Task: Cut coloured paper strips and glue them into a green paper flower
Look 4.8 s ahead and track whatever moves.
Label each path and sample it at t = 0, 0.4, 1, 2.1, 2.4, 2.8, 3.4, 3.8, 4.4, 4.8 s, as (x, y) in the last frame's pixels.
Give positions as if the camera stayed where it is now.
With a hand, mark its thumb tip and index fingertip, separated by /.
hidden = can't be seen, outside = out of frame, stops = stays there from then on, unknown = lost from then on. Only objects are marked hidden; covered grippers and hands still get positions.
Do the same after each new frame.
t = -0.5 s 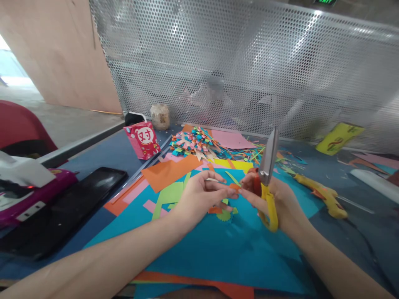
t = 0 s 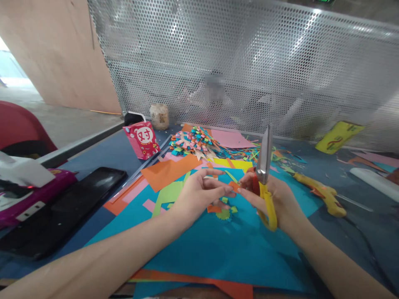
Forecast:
scissors with yellow and red handles: (263, 184) (262, 185) (252, 191) (249, 194) stops
small orange paper piece: (235, 188) (234, 189) (216, 162) (216, 162) (215, 162) (215, 162) (214, 162) (212, 163) (209, 165) (212, 167)
left hand: (234, 187)/(224, 176) (237, 189)/(226, 178) (215, 163)/(202, 159) (214, 162)/(200, 163) (215, 162)/(201, 163) (214, 163)/(200, 164) (213, 162)/(201, 160) (213, 161)/(197, 155) (210, 165)/(198, 152) (211, 167)/(201, 154)
right hand: (239, 189)/(243, 185) (238, 191)/(241, 187) (236, 196)/(239, 189) (233, 201)/(238, 203) (234, 202)/(238, 203) (235, 202)/(241, 205) (234, 204)/(244, 207) (233, 204)/(246, 209) (235, 206)/(250, 213) (233, 204)/(246, 210)

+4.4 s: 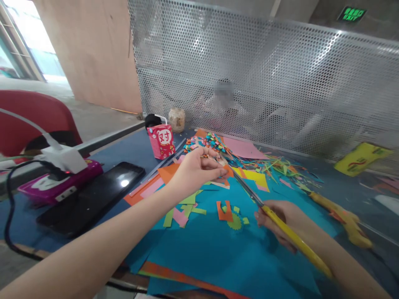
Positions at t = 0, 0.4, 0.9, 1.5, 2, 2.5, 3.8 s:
small orange paper piece: (228, 172) (231, 174) (232, 174) (231, 174) (228, 179) (226, 179) (224, 182)
left hand: (229, 171)/(218, 158) (230, 173)/(221, 160) (235, 174)/(221, 162) (230, 174)/(219, 159) (227, 178)/(221, 160) (226, 177)/(220, 157) (227, 181)/(221, 158)

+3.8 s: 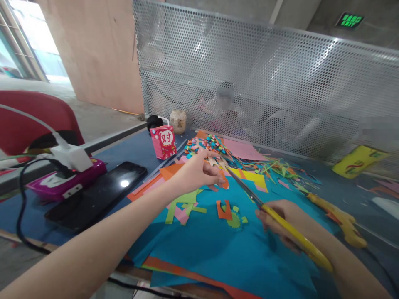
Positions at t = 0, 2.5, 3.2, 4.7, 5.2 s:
scissors with yellow and red handles: (262, 207) (280, 196) (265, 204) stops
small orange paper piece: (224, 182) (248, 194) (241, 173) stops
left hand: (227, 181)/(222, 158) (246, 194)/(235, 171) (240, 176)/(226, 157) (239, 176)/(224, 161) (238, 175)/(223, 160)
right hand: (250, 216)/(266, 229) (253, 196)/(256, 195) (249, 210)/(250, 208) (248, 206)/(248, 207) unknown

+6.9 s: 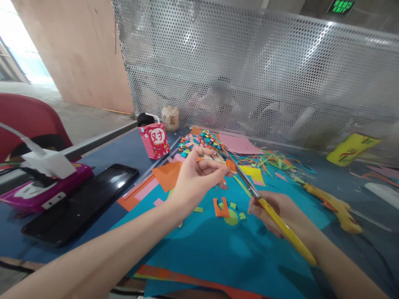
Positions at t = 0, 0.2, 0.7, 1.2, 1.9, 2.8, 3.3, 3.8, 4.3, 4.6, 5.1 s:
scissors with yellow and red handles: (259, 199) (258, 199) (259, 199) (259, 198) (257, 198) (258, 196) (259, 185) (251, 186) stops
small orange paper piece: (231, 166) (232, 168) (231, 167) (233, 168) (232, 169) (225, 166) (221, 165) (215, 160) (207, 168) stops
left hand: (229, 169)/(213, 155) (230, 171)/(215, 156) (231, 168)/(213, 154) (232, 170)/(216, 154) (232, 170)/(218, 153) (229, 166)/(215, 150) (223, 165)/(210, 151) (216, 161)/(205, 151) (208, 171)/(200, 161) stops
right hand: (243, 206)/(253, 212) (242, 207)/(252, 210) (243, 208)/(255, 212) (244, 207)/(254, 211) (245, 207)/(253, 211) (246, 202)/(255, 213) (251, 190)/(259, 195) (253, 189)/(255, 184) (208, 196)/(206, 189) (204, 208)/(196, 197) (209, 249)/(199, 231)

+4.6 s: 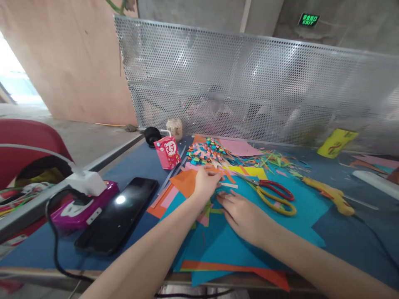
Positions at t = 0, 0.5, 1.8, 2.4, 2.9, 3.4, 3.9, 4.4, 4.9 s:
right hand: (224, 208)/(214, 199) (237, 240)/(224, 227) (240, 291)/(223, 280) (285, 157)/(286, 158) (286, 159)/(284, 159) (290, 158)/(289, 156) (284, 160)/(283, 156) (293, 165)/(296, 165) (308, 175)/(314, 179)

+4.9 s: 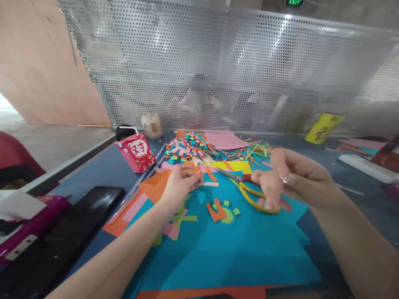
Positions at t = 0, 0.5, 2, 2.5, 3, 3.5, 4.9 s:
small orange paper piece: (201, 172) (200, 172) (200, 172) (200, 172) (200, 172) (200, 172) (221, 183)
left hand: (200, 174)/(193, 168) (200, 174)/(193, 168) (200, 174)/(193, 168) (200, 174)/(193, 168) (200, 174)/(193, 168) (200, 174)/(193, 168) (221, 185)/(214, 172)
right hand: (284, 176)/(292, 180) (287, 183)/(300, 184) (280, 192)/(294, 189) (285, 175)/(285, 180) (276, 178)/(274, 179) (273, 181)/(277, 180) (222, 189)/(215, 181)

